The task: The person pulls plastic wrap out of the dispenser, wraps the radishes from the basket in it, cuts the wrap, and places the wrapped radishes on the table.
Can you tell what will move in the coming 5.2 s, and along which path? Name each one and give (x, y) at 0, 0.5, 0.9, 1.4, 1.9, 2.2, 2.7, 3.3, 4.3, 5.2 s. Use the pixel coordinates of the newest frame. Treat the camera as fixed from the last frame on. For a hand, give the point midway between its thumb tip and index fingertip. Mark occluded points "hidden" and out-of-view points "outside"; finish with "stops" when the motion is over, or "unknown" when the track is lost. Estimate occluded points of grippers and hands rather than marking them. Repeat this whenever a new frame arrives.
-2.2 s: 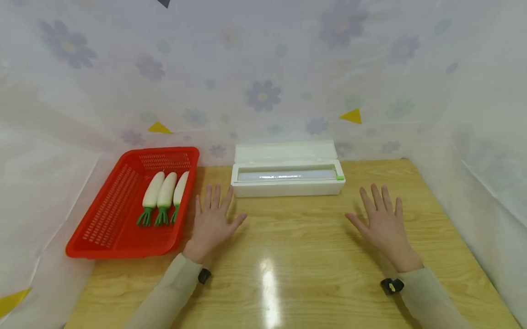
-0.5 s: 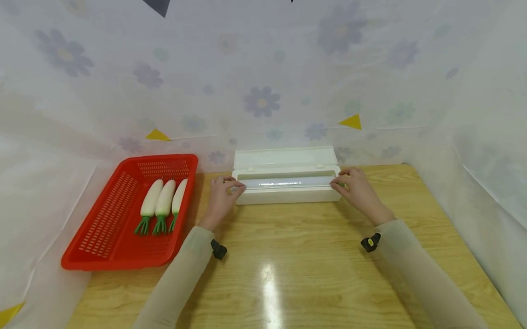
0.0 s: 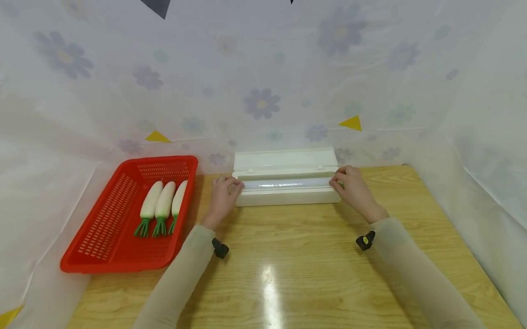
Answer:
clear plastic wrap: (287, 185) (287, 184) (288, 184) (287, 179) (287, 176) (288, 174) (287, 170) (288, 167) stops
left hand: (245, 185) (246, 185) (247, 181) (245, 175) (241, 169) (240, 165) (237, 159) (235, 152) (230, 144) (226, 149)
right hand: (334, 184) (332, 186) (335, 179) (336, 172) (339, 165) (341, 163) (344, 156) (347, 149) (352, 139) (355, 144)

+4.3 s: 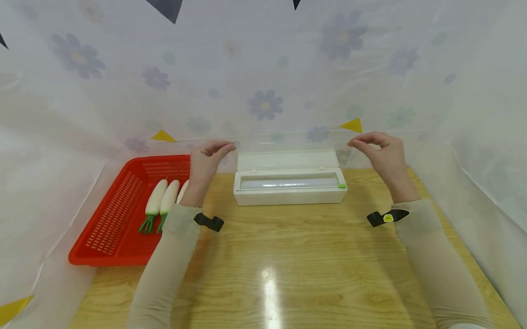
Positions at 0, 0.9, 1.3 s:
clear plastic wrap: (291, 164) (290, 165) (291, 178)
left hand: (235, 144) (231, 148) (230, 173)
right hand: (353, 141) (356, 145) (362, 173)

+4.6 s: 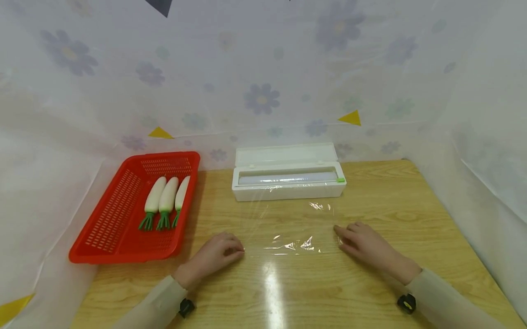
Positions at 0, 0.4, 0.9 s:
left hand: (246, 255) (246, 256) (222, 200)

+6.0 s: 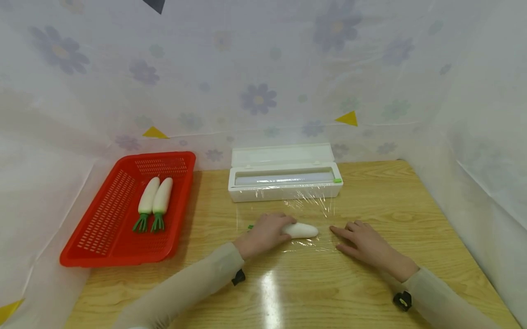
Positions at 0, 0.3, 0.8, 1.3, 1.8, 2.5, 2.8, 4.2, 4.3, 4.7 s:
white radish with green leaves: (291, 230) (291, 228) (291, 227) (290, 228) (289, 228) (288, 229) (288, 225) (286, 222) stops
clear plastic wrap: (286, 221) (286, 220) (286, 221) (286, 220) (286, 220) (286, 214) (286, 212) (286, 209) stops
left hand: (297, 230) (297, 228) (296, 227) (291, 225) (281, 244) (276, 242) (274, 231) (273, 220) (273, 219) (285, 223)
right hand: (336, 238) (336, 238) (337, 237) (332, 245) (327, 248) (327, 234) (326, 229) (306, 225) (306, 223) (307, 220)

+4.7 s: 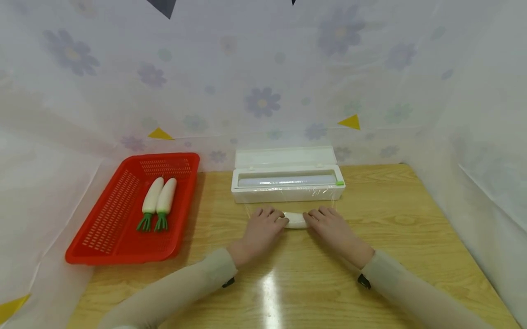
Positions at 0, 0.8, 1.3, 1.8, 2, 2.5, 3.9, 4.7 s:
white radish with green leaves: (291, 220) (288, 219) (288, 219) (287, 220) (287, 219) (291, 217) (291, 214) (291, 208)
left hand: (287, 224) (267, 215) (257, 215) (252, 206) (275, 216) (284, 219) (281, 213) (282, 208)
right hand: (310, 221) (311, 218) (311, 218) (313, 216) (312, 217) (310, 216) (311, 212) (309, 210)

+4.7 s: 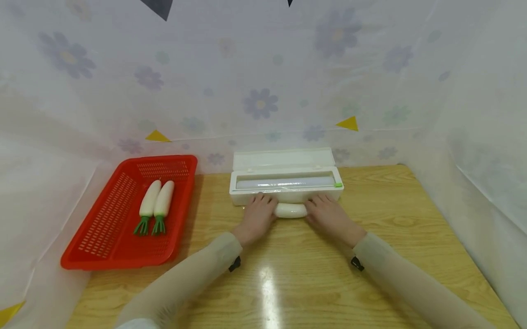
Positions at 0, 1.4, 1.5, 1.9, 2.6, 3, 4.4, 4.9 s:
left hand: (281, 210) (279, 210) (279, 209) (279, 209) (286, 210) (316, 197) (337, 185) (336, 186)
right hand: (307, 211) (307, 207) (308, 207) (308, 207) (336, 186) stops

